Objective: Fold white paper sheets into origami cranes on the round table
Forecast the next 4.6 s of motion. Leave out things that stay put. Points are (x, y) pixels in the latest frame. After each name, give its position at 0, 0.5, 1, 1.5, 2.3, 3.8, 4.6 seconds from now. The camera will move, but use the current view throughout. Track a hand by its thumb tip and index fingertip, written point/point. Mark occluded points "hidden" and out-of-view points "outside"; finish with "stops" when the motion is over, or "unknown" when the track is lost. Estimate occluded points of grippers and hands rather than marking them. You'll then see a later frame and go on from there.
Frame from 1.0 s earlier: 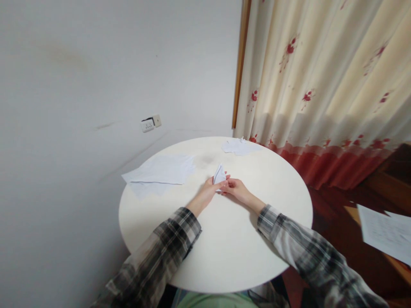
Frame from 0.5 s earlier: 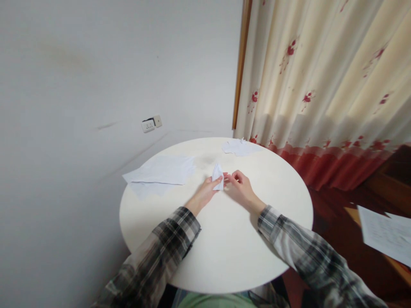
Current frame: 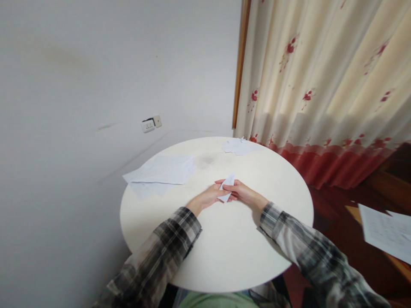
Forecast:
folded white paper crane: (227, 189) (226, 190) (226, 191) (227, 190) (228, 190) (218, 171) (227, 173)
left hand: (234, 192)/(234, 184) (234, 191)/(236, 186) (235, 192)/(237, 190) (235, 193)/(238, 190) (235, 194)/(237, 190) (223, 175)/(225, 174) (226, 175)/(230, 177)
right hand: (223, 187)/(216, 184) (225, 181)/(216, 182) (227, 178)/(219, 176) unknown

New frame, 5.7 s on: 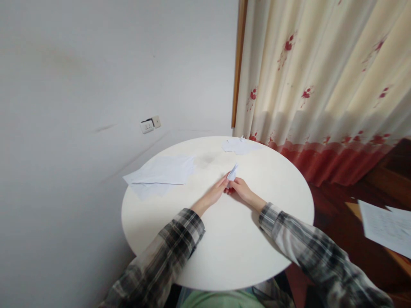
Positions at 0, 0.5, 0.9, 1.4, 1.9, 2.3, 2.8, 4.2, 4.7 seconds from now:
folded white paper crane: (232, 175) (231, 177) (231, 176) (230, 175) (229, 177) (229, 175) (225, 179) (223, 186) (224, 187)
left hand: (230, 178)/(233, 173) (224, 177)/(232, 171) (226, 177)/(230, 171) (225, 176)/(231, 181) (224, 177)/(227, 181) (224, 179)/(220, 175) (226, 181)/(229, 177) (222, 177)/(225, 177) (222, 175)/(224, 177)
right hand: (227, 182)/(226, 187) (223, 187)/(223, 188) (223, 186)/(223, 189) (225, 186)/(224, 186) (225, 185)/(226, 189) (224, 183)/(225, 187) (223, 186)/(223, 188) (226, 192)/(226, 192) (227, 193)/(227, 192)

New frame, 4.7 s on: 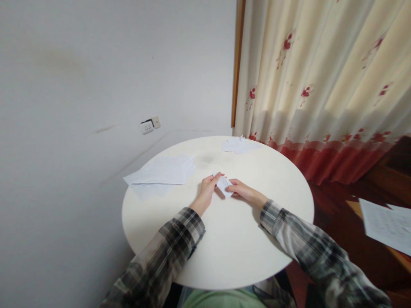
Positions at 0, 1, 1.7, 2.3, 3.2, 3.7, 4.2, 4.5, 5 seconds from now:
left hand: (221, 174)/(224, 176) (211, 168)/(221, 172) (219, 173)/(221, 172) (220, 173)/(223, 171) (222, 174)/(223, 174) (225, 177)/(227, 178) (228, 181)/(229, 181) stops
right hand: (227, 192)/(227, 191) (227, 193)/(227, 193) (227, 184)/(228, 182) (226, 186)/(228, 183) (229, 176)/(229, 177) stops

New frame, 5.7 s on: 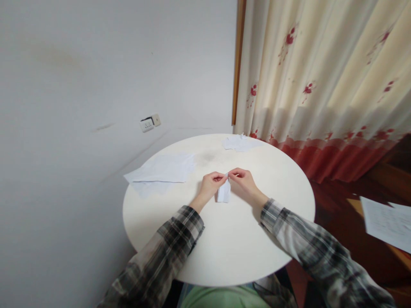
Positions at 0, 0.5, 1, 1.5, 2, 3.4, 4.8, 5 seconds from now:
left hand: (227, 178)/(227, 179) (228, 178)/(228, 179) (229, 179)/(229, 179) (229, 179)/(229, 179) (229, 179)/(229, 179) (233, 184)/(233, 187) (230, 181)/(229, 185) (230, 181)/(229, 185)

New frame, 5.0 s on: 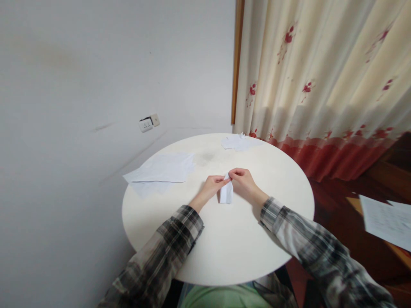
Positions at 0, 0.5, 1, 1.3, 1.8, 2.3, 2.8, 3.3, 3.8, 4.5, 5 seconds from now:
folded white paper crane: (226, 190) (221, 182) (224, 175) (223, 175) (223, 177) (226, 175) (227, 176) (220, 174) stops
left hand: (230, 181)/(229, 184) (224, 172)/(224, 174) (222, 173)/(223, 174) (223, 174)/(221, 169) (213, 168)/(216, 172) (222, 175)/(219, 173) (223, 177)/(222, 176) (216, 173)/(215, 173) (215, 173)/(215, 171) (218, 171)/(218, 170) (222, 175)/(217, 169)
right hand: (230, 175)/(229, 177) (224, 181)/(226, 181) (228, 174)/(228, 174) (228, 173)/(227, 171) (230, 173)/(231, 176) (230, 173)/(233, 171) (230, 175)/(230, 175) (233, 175)/(234, 175) (234, 174)/(233, 169) (230, 176)/(231, 173) (229, 174)/(229, 171)

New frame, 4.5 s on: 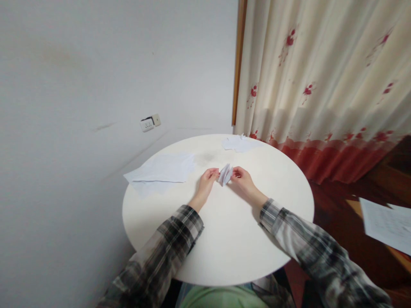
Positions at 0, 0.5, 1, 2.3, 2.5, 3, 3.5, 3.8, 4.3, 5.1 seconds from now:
left hand: (219, 172)/(218, 170) (222, 175)/(218, 170) (223, 178)/(223, 176) (222, 178)/(223, 178) (222, 177)/(221, 177) (219, 173)/(218, 174) (222, 171)/(221, 170) (223, 174)/(223, 172) (222, 172)/(221, 171) (221, 170)/(219, 170)

